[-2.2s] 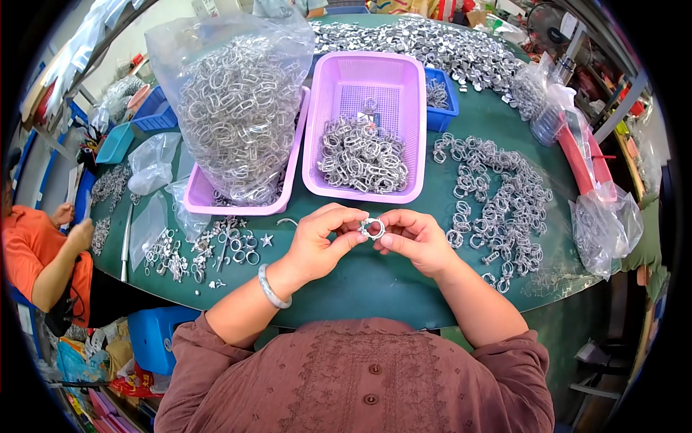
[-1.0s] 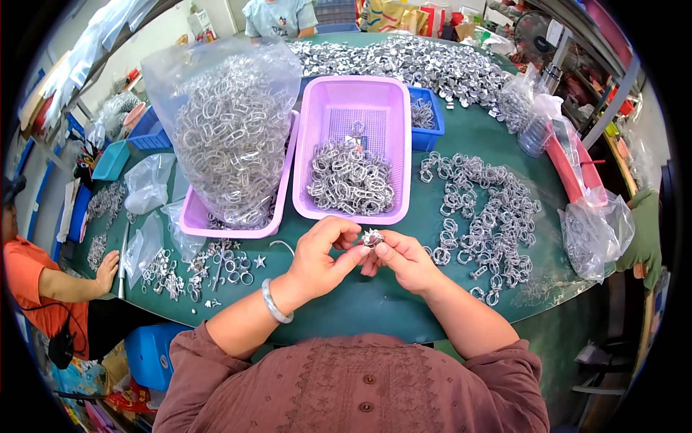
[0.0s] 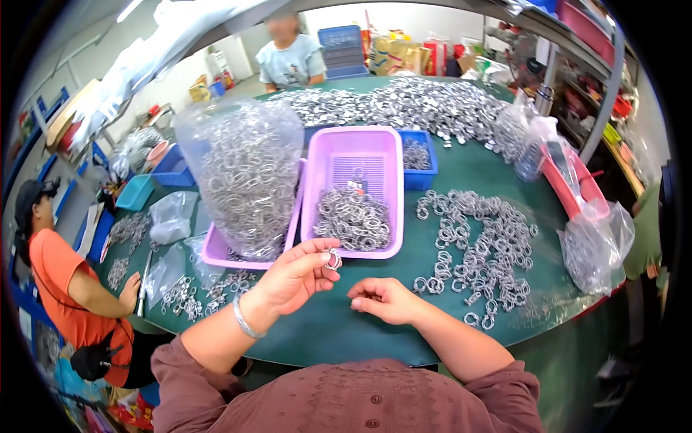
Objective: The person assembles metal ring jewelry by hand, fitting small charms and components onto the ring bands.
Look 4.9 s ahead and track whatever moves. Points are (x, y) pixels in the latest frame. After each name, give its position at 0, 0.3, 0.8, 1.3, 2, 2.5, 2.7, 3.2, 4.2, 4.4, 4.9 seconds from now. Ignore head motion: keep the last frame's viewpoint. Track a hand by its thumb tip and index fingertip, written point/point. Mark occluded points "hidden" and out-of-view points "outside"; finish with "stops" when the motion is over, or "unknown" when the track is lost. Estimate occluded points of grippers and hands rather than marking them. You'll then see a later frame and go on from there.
silver metal ring: (333, 259) (308, 184) (344, 242) hidden hidden hidden hidden hidden hidden hidden hidden
silver metal ring: hidden hidden hidden hidden (491, 216) (496, 215) (494, 213) (483, 218) (369, 269) stops
left hand: (325, 253)/(335, 239) (311, 189)/(318, 173) (347, 242)/(352, 223) (357, 285)/(363, 274) (363, 289)/(368, 280) (368, 293)/(372, 284) (369, 292)/(373, 283) (369, 291)/(373, 282) (366, 289)/(369, 282) (369, 291)/(371, 283) (372, 282)/(369, 287)
right hand: (354, 301)/(349, 295) (353, 299)/(349, 291) (398, 295)/(395, 279) (477, 206)/(459, 186) (491, 227)/(490, 214) (494, 227)/(496, 220) (493, 228)/(496, 220) (483, 231)/(481, 216) (367, 280)/(361, 261) stops

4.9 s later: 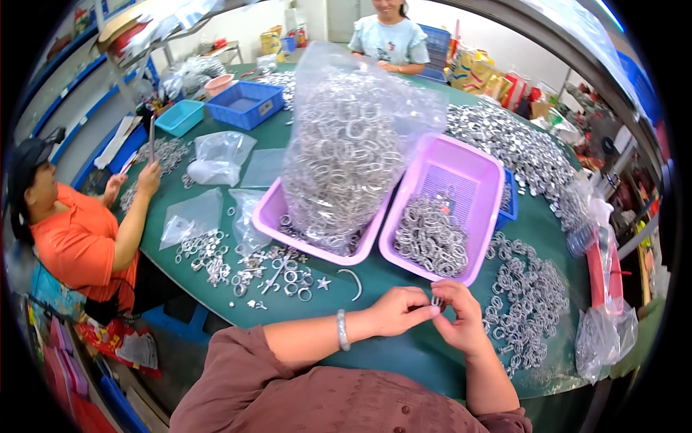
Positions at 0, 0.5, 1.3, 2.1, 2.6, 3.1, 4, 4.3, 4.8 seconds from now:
silver metal ring: (438, 302) (442, 297) (430, 295) (430, 291) (437, 300) (430, 290) stops
left hand: (433, 311)/(426, 313) (436, 303)/(427, 308) (417, 285)/(420, 299) (416, 280)/(418, 295) (427, 308)/(427, 288) (423, 299)/(426, 287) (422, 295)/(424, 284) stops
right hand: (433, 311)/(436, 293) (438, 306)/(445, 288) (432, 304)/(436, 287) (436, 300)/(436, 285) (435, 297)/(437, 288) (432, 299)/(435, 289) (495, 277)/(533, 242) (499, 287)/(548, 255) (437, 295)/(438, 282)

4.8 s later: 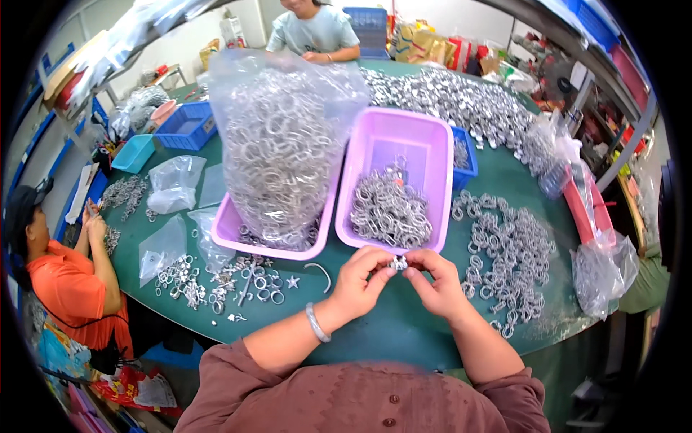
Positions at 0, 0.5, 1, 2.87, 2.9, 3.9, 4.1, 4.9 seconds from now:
silver metal ring: (398, 263) (399, 269) (402, 267) (381, 265) (381, 265) (394, 269) (384, 270) (387, 268)
left hand: (392, 270)/(392, 259) (391, 275)/(394, 262) (391, 273)/(395, 259) (371, 268)/(378, 255) (372, 268)/(378, 255) (385, 276)/(388, 265) (380, 276)/(383, 264) (382, 274)/(387, 258)
right hand: (409, 271)/(407, 258) (405, 277)/(404, 265) (407, 272)/(407, 260) (391, 274)/(394, 264) (391, 274)/(393, 263) (424, 262)/(442, 232) (412, 269)/(414, 252) (398, 278)/(399, 266)

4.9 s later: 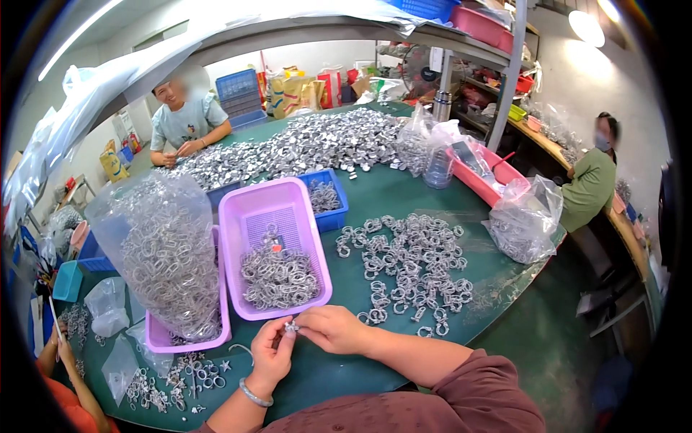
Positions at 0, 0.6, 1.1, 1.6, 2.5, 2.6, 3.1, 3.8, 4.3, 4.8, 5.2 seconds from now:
silver metal ring: (291, 327) (295, 326) (294, 327) (294, 325) (300, 325) (305, 325) (286, 326) (283, 325) (282, 324) (292, 325) (299, 321)

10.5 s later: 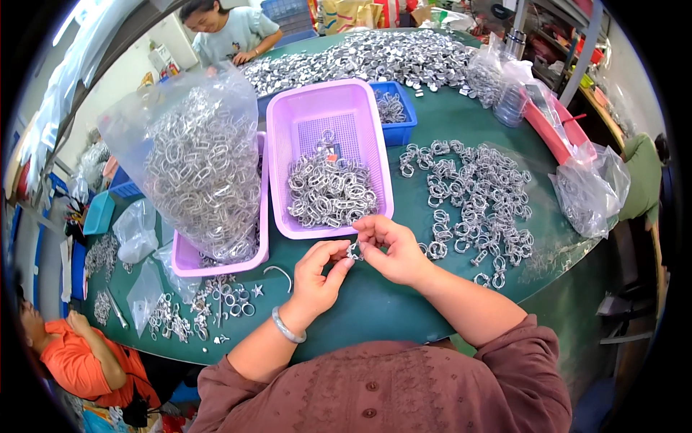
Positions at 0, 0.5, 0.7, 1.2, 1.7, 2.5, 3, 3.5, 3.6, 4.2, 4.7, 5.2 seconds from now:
silver metal ring: (355, 251) (354, 253) (353, 252) (375, 241) (375, 237) (375, 238) (371, 238) (362, 248) (358, 246) stops
left hand: (347, 261)/(348, 244) (347, 262)/(346, 245) (347, 261)/(346, 244) (368, 254)/(366, 240) (368, 251)/(365, 236) (367, 252)/(364, 237) (363, 250)/(362, 235) (351, 253)/(354, 237) (349, 254)/(353, 238) (342, 253)/(347, 236) (346, 257)/(349, 237) (353, 260)/(352, 241)
right hand: (363, 247)/(356, 227) (360, 249)/(352, 231) (360, 248)/(352, 230) (383, 236)/(377, 219) (382, 231)/(378, 225) (383, 232)/(379, 226) (382, 232)/(378, 224) (370, 242)/(364, 234) (367, 242)/(360, 231) stops

